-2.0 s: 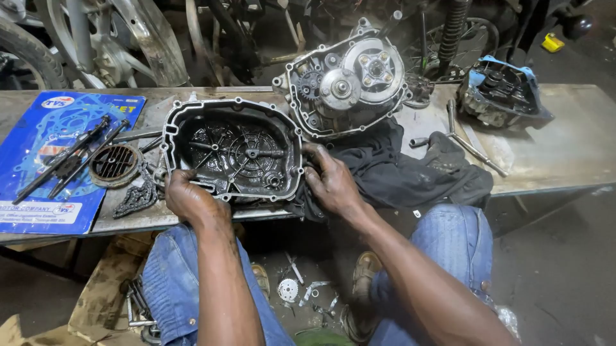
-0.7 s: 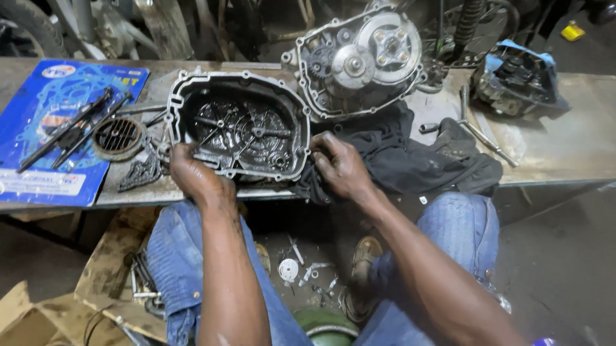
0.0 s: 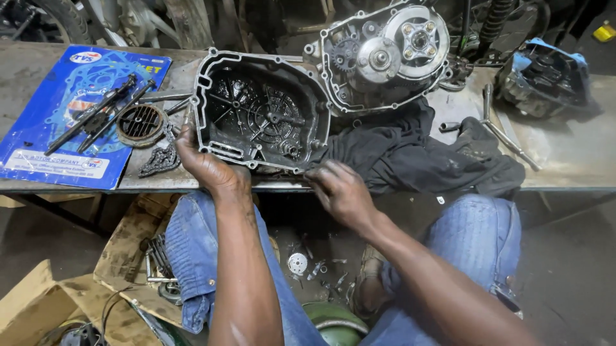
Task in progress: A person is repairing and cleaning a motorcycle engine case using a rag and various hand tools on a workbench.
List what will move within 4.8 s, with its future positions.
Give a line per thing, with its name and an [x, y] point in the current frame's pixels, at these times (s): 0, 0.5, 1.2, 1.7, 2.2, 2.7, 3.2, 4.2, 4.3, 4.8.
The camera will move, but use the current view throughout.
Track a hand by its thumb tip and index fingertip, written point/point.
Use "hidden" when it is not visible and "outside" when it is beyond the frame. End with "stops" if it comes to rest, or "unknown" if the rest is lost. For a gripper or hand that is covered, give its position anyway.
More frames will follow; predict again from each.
oily engine case cover: [260, 112] [262, 116] [272, 120] [285, 136] [293, 133] [287, 117] [289, 106] [284, 102] stops
left hand: [182, 126]/[189, 119] [207, 125]/[194, 124] [174, 120]/[215, 107] [250, 141]/[244, 118] [255, 137]/[240, 108] [257, 119]/[247, 88] [255, 126]/[240, 92] [249, 123]/[237, 88] stops
right hand: [309, 184]/[308, 179] [320, 161]/[322, 162] [340, 78]/[342, 68] [322, 71]/[323, 61] [353, 162]/[340, 151] [367, 118]/[364, 104] [343, 165]/[344, 160] [340, 129]/[340, 127] [340, 133]/[340, 128] [338, 109]/[339, 107]

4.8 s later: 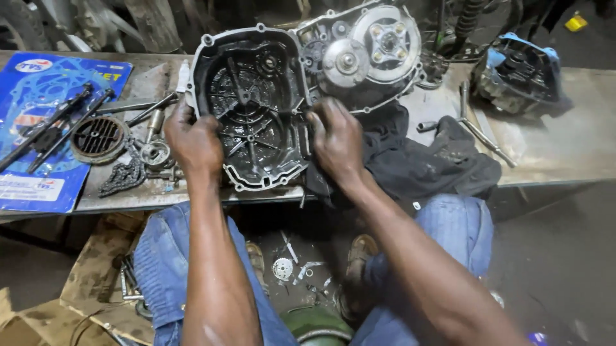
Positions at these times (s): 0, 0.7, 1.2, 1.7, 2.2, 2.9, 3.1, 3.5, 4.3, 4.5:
right hand: [309, 114]/[310, 112] [311, 113]/[310, 110] [309, 105]/[309, 102] [314, 127]/[310, 123] [311, 114]/[307, 108] [318, 116]/[307, 109] [320, 130]/[308, 120] [322, 132]/[310, 119] [315, 112]/[305, 98] [319, 127]/[307, 112]

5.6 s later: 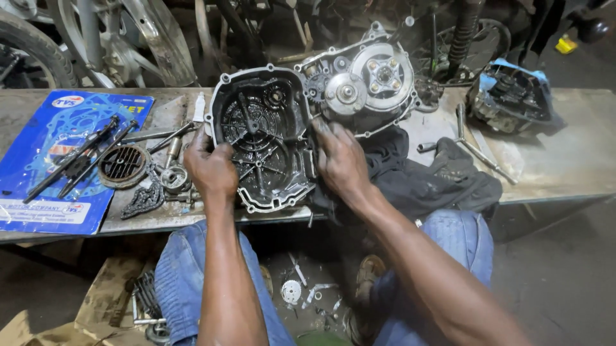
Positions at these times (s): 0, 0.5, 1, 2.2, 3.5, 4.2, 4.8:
left hand: [226, 157]/[216, 124] [229, 157]/[217, 124] [225, 162]/[210, 127] [224, 162]/[213, 130] [227, 161]/[216, 132] [231, 164]/[221, 135] [236, 167]/[225, 140]
right hand: [321, 150]/[312, 129] [333, 177]/[320, 160] [329, 146]/[317, 130] [324, 145]/[313, 142] [323, 143]/[324, 144] [325, 147]/[324, 141] [327, 150]/[325, 144]

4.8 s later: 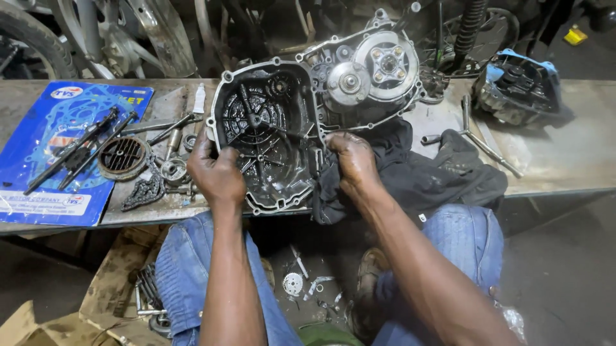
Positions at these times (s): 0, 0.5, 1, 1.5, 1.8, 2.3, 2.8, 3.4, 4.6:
oily engine case cover: [266, 136] [260, 134] [253, 128] [255, 127] [256, 126] [256, 128] [257, 127] [260, 127] [241, 124]
dark grey rag: [418, 171] [418, 171] [418, 171] [418, 171] [418, 171] [418, 171] [418, 171] [418, 171] [498, 110]
left hand: [234, 160]/[222, 132] [226, 155]/[215, 128] [226, 149]/[215, 123] [222, 148]/[215, 127] [223, 149]/[214, 125] [227, 152]/[214, 123] [226, 153]/[209, 119] [227, 145]/[214, 117] [212, 151]/[175, 133]
right hand: [327, 143]/[325, 136] [331, 160]/[325, 149] [311, 166]/[308, 154] [345, 172]/[338, 164] [340, 166]/[335, 156] [317, 156]/[313, 147] [328, 197]/[312, 177] [333, 201]/[325, 190] [585, 43]/[599, 30]

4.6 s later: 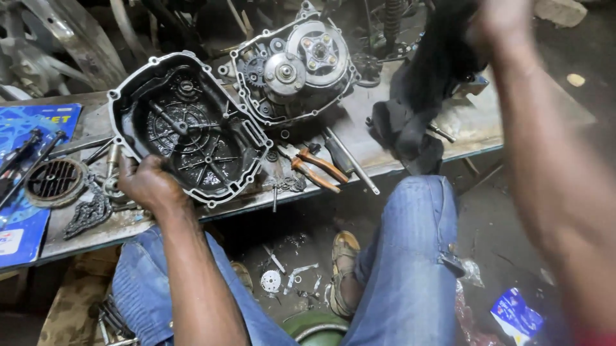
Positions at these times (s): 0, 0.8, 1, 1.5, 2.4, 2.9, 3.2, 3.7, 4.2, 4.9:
oily engine case cover: [189, 129] [205, 131] [207, 129] [211, 129] [209, 130] [210, 130] [210, 131] [211, 130] [212, 126] [213, 131]
dark grey rag: [428, 86] [407, 90] stops
thin metal rod: hidden hidden [317, 118] [277, 121] [268, 123] [272, 124] [284, 122] [343, 153] hidden hidden
left hand: [162, 161]/[117, 148] [182, 156]/[164, 133] [180, 157]/[160, 131] [185, 161]/[156, 128] [176, 155]/[143, 129] [179, 157]/[149, 128] [180, 160]/[152, 126] [177, 153]/[145, 127] [179, 147]/[149, 130] [177, 154]/[143, 133]
right hand: [486, 20]/[494, 7] [324, 148]/[327, 132] [347, 112]/[339, 105] [296, 131]/[287, 127] [283, 133]/[284, 132] [297, 145]/[286, 143] [311, 129]/[306, 136] [381, 139]/[365, 141] [568, 245]/[571, 226] [398, 150]/[389, 140]

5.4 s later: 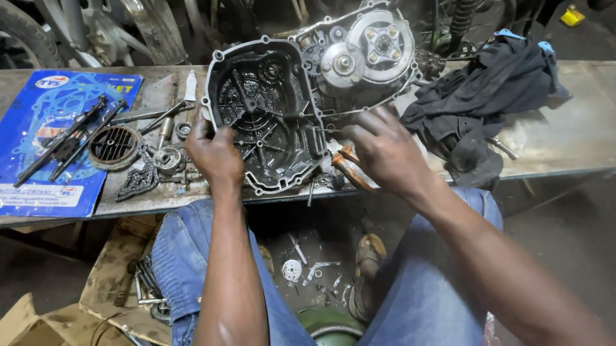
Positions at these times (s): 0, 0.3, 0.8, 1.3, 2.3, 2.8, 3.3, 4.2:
thin metal rod: [342, 114] [334, 113] [326, 114] [332, 115] hidden hidden hidden [339, 112]
left hand: [225, 137]/[197, 108] [226, 141]/[200, 108] [229, 140]/[208, 105] [228, 139]/[204, 102] [226, 131]/[203, 106] [229, 127]/[221, 108] [227, 131]/[200, 108] [227, 134]/[204, 101]
right hand: [358, 136]/[347, 138] [350, 139]/[350, 146] [339, 137]/[344, 147] [350, 137]/[347, 143] [519, 201]/[513, 190] [485, 306]/[486, 302] [476, 161]/[475, 151] [360, 124]/[363, 132]

